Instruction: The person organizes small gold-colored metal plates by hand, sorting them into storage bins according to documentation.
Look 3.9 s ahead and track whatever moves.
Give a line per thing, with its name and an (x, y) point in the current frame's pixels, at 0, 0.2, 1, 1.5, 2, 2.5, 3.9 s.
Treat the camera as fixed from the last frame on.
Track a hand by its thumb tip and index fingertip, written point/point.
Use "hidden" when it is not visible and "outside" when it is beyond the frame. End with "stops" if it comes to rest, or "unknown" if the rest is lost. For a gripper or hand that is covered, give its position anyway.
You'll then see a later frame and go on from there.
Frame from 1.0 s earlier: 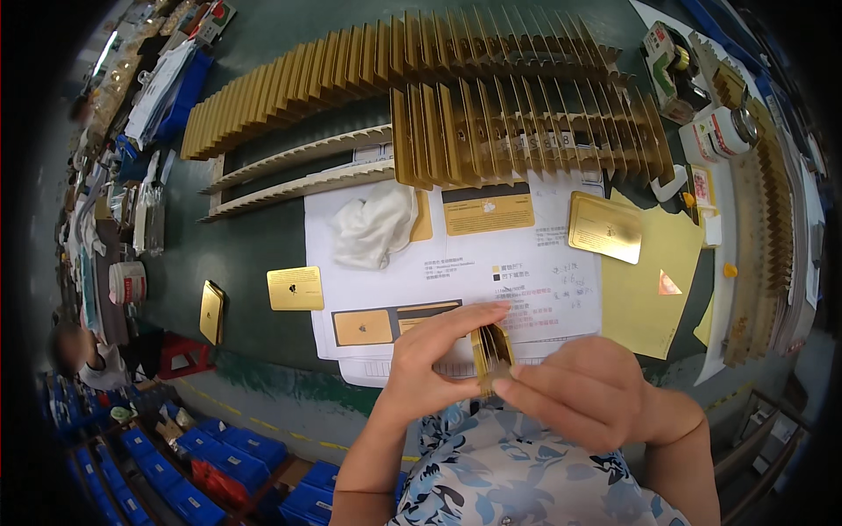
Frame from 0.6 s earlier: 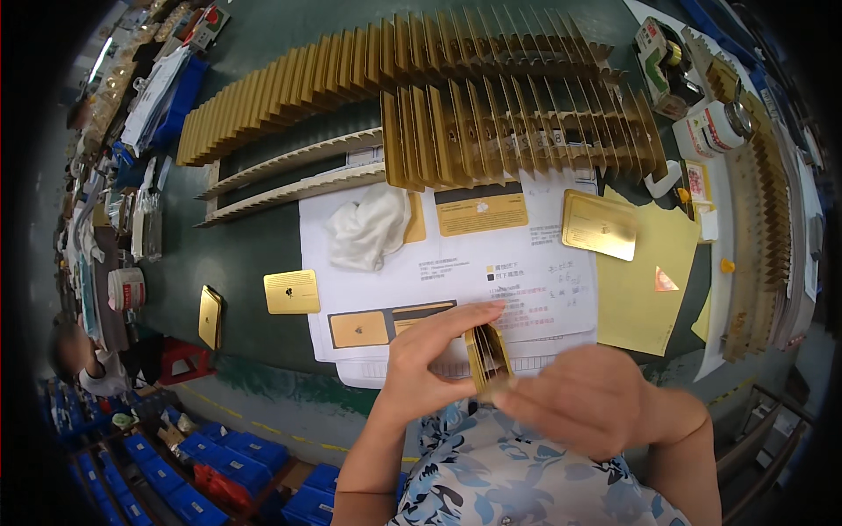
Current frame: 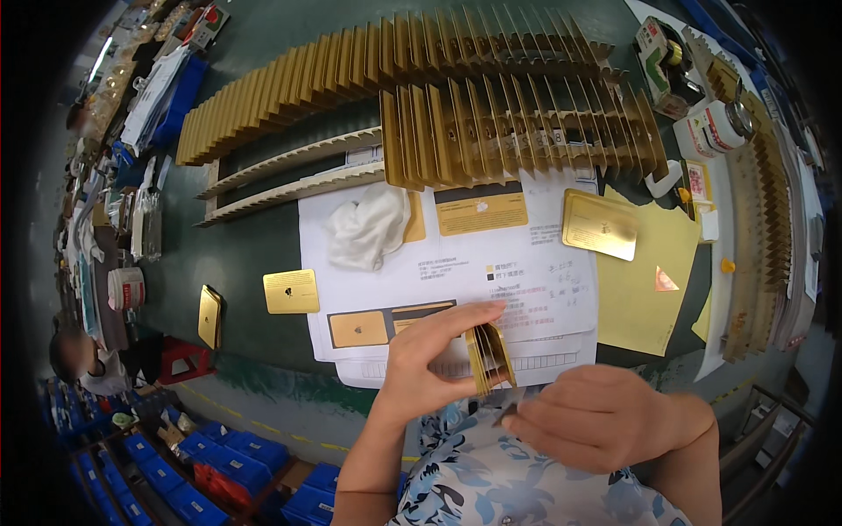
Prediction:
small gray scraper blade: (508, 412) (502, 385) (498, 350) (534, 303) (483, 313) (487, 312) (487, 306)
right hand: (538, 427)/(518, 413) (538, 412)/(516, 395) (537, 389)/(516, 371) (552, 349)/(531, 307) (500, 400)/(473, 328) (505, 399)/(479, 329) (505, 399)/(481, 322)

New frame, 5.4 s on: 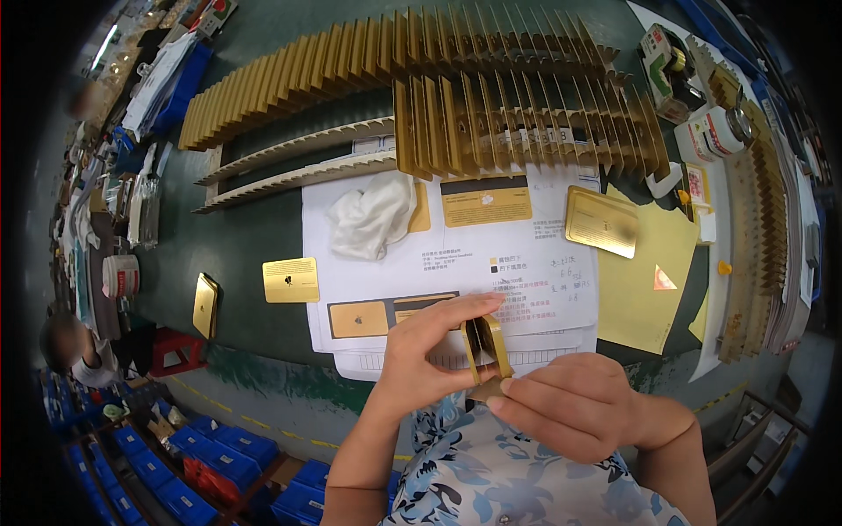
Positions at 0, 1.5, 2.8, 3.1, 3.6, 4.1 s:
small gray scraper blade: (487, 389) (484, 365) (485, 359) (485, 349) (506, 397) (523, 397)
right hand: (519, 410)/(507, 399) (526, 397)/(509, 379) (531, 391)/(511, 369) (529, 385)/(512, 362) (537, 417)/(526, 401) (553, 418)/(540, 404)

